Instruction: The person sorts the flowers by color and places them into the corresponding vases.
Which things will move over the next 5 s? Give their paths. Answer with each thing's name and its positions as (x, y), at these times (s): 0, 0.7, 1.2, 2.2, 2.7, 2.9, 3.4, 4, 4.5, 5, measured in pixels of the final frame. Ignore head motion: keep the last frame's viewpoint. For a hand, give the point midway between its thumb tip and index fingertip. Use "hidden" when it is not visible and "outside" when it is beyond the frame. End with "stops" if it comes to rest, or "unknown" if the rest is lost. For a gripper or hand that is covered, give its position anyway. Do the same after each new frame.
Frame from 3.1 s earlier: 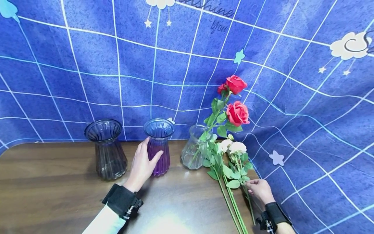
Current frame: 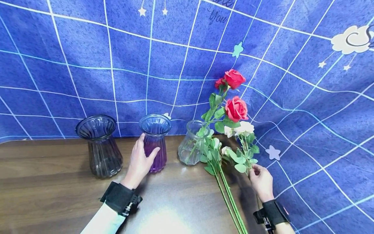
pale pink multi-bloom flower sprig: (246, 151) (248, 146) (257, 139) (279, 107) (255, 85) (243, 73) (212, 58) (186, 53) (179, 59) (173, 72)
right hand: (248, 168) (250, 165) (252, 160) (263, 136) (241, 115) (228, 106) (199, 91) (175, 85) (168, 91) (163, 100)

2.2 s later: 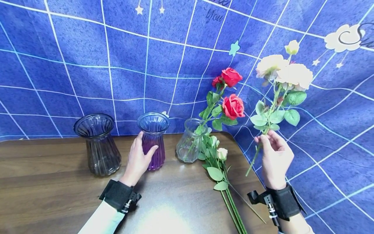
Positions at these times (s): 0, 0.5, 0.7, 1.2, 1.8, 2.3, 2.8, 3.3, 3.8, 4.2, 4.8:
pale pink multi-bloom flower sprig: (275, 104) (251, 82) (239, 71) (208, 57) (183, 51) (176, 58) (171, 70) (170, 79) (172, 86) (162, 109) (161, 111)
right hand: (259, 132) (237, 113) (225, 104) (197, 89) (173, 83) (166, 89) (161, 98) (161, 105) (162, 107) (162, 109) (161, 110)

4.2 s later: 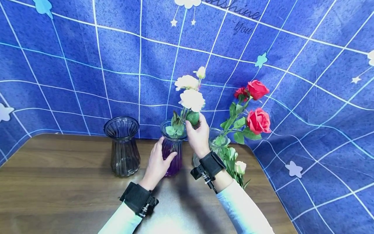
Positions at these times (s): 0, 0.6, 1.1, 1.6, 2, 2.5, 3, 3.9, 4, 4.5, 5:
pale pink multi-bloom flower sprig: (184, 116) (183, 118) (183, 118) (181, 123) stops
small cream rose with thin stem: (241, 180) (241, 180) (241, 180) (241, 180) (241, 180) (241, 180) (241, 180) (241, 180) (241, 180) (241, 180) (247, 191)
right hand: (185, 116) (184, 118) (184, 118) (184, 120) (185, 120) (194, 123) (207, 136) (241, 163) (242, 167) (242, 187) (242, 192)

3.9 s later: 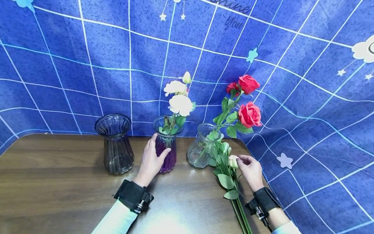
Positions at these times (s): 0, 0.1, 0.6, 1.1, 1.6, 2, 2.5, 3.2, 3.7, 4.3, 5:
small cream rose with thin stem: (236, 185) (236, 185) (236, 185) (236, 184) (236, 184) (242, 182) (255, 172) (261, 165) (263, 148) (229, 117) (206, 83)
right hand: (234, 158) (235, 161) (236, 181) (235, 185) (234, 185) (240, 182) (251, 169) (258, 160) (260, 141) (226, 112) (207, 73)

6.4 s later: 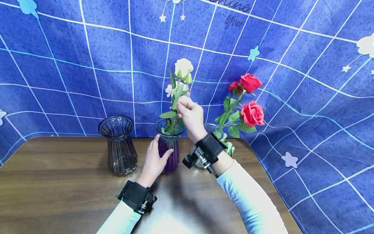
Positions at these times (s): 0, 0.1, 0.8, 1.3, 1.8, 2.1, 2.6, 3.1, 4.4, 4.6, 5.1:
small cream rose with thin stem: (176, 109) (175, 111) (172, 121) (169, 122) (167, 125) stops
right hand: (172, 103) (170, 106) (169, 115) (166, 120) (166, 123) (167, 122) (175, 122) (191, 131) (238, 178) (238, 180) (235, 183)

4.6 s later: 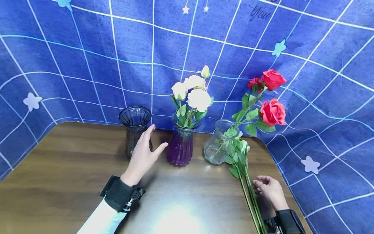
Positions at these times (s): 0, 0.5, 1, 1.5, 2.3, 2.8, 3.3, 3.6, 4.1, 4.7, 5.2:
long-stemmed white-green rose: (249, 181) (249, 181) (242, 177) (242, 175) (246, 173) (256, 167) (280, 159) (289, 155) (314, 145) (320, 107) (269, 92)
left hand: (156, 134) (140, 137) (119, 133) (119, 124) (124, 125) stops
right hand: (252, 180) (249, 183) (247, 185) (246, 185) (250, 181) (258, 177) (273, 167) (282, 162) (299, 152) (294, 123) (252, 105)

